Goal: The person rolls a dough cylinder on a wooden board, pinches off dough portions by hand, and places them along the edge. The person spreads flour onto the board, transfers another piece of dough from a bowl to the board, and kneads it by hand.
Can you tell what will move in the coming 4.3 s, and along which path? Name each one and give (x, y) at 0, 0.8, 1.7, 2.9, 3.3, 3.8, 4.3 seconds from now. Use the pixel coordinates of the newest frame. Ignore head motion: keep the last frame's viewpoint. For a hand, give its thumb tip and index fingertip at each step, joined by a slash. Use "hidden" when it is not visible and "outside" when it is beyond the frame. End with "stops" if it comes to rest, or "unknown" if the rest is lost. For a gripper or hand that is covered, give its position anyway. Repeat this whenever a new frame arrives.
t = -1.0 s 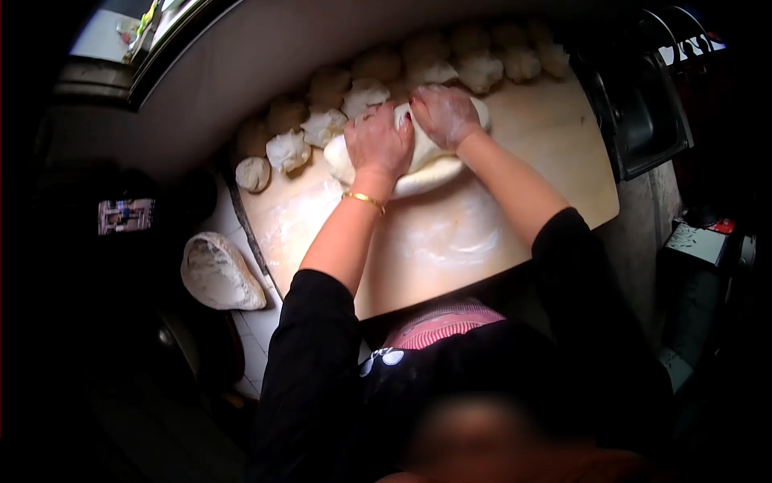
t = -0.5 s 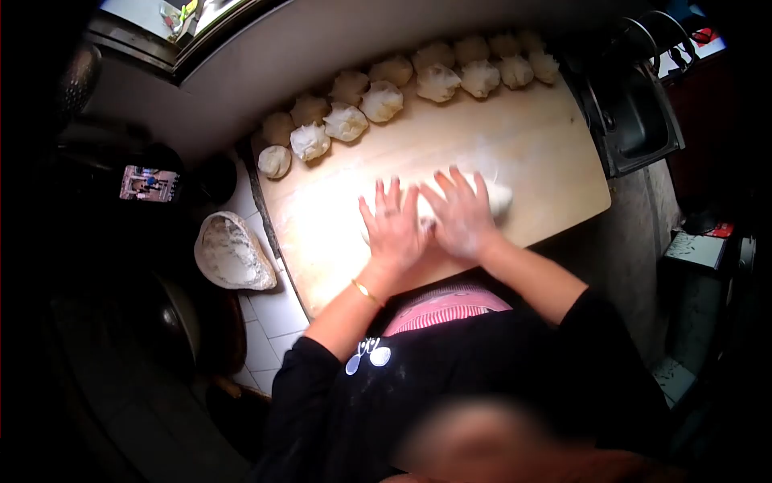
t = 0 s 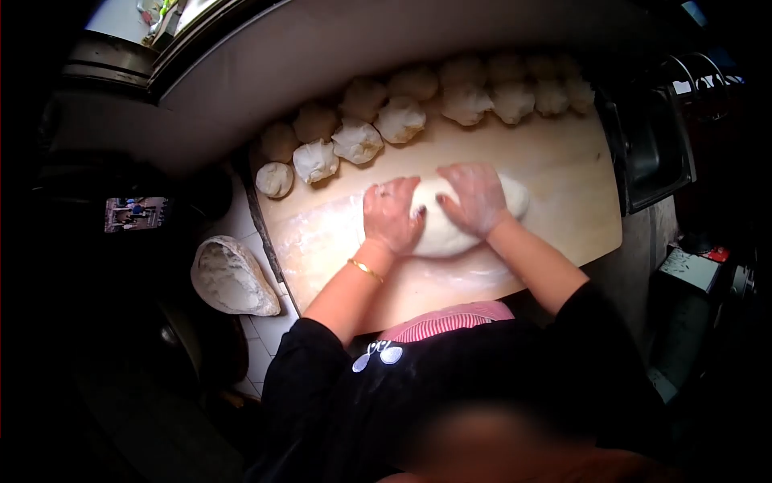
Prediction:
large white dough log: (442, 217) (460, 287) (453, 214) (442, 191) (460, 272) (448, 196) (455, 225)
left hand: (419, 207)/(416, 178) (459, 304)/(443, 266) (428, 187)/(428, 168) (409, 172)/(398, 157) (481, 314)/(480, 276) (463, 177)/(461, 145) (439, 165)/(431, 141)
right hand: (439, 199)/(440, 170) (448, 296)/(450, 262) (446, 168)/(437, 159) (420, 151)/(432, 146) (429, 291)/(420, 269) (415, 173)/(411, 155) (433, 208)/(437, 193)

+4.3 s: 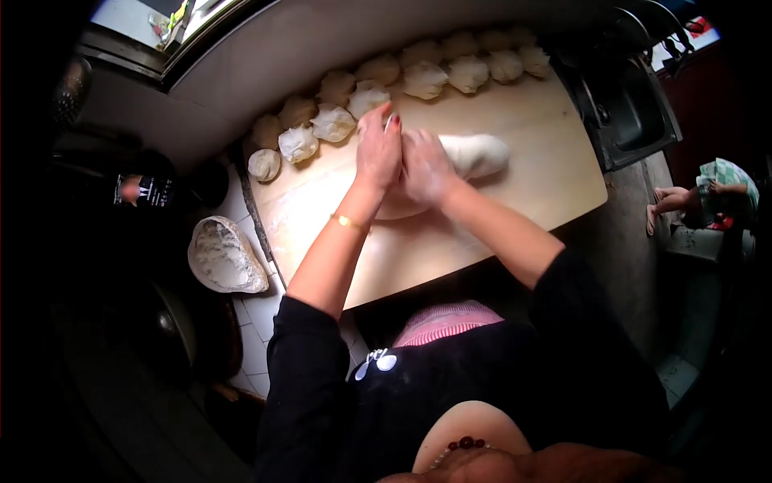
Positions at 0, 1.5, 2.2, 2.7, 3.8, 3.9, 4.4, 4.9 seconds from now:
large white dough log: (419, 175) (426, 197) (377, 248) (386, 237) (382, 231) (377, 249) (385, 235) (381, 191)
left hand: (394, 120)/(388, 104) (399, 236)/(387, 196) (314, 202)/(323, 194) (398, 219)/(386, 189) (397, 248)/(390, 224) (382, 274)/(370, 250) (382, 215)/(362, 184) (358, 130)/(348, 120)
right hand: (396, 162)/(398, 148) (466, 140)/(470, 129) (337, 216)/(341, 211) (370, 237)/(359, 210) (350, 155)/(362, 154) (346, 217)/(363, 201) (372, 217)/(363, 193) (356, 132)/(358, 128)

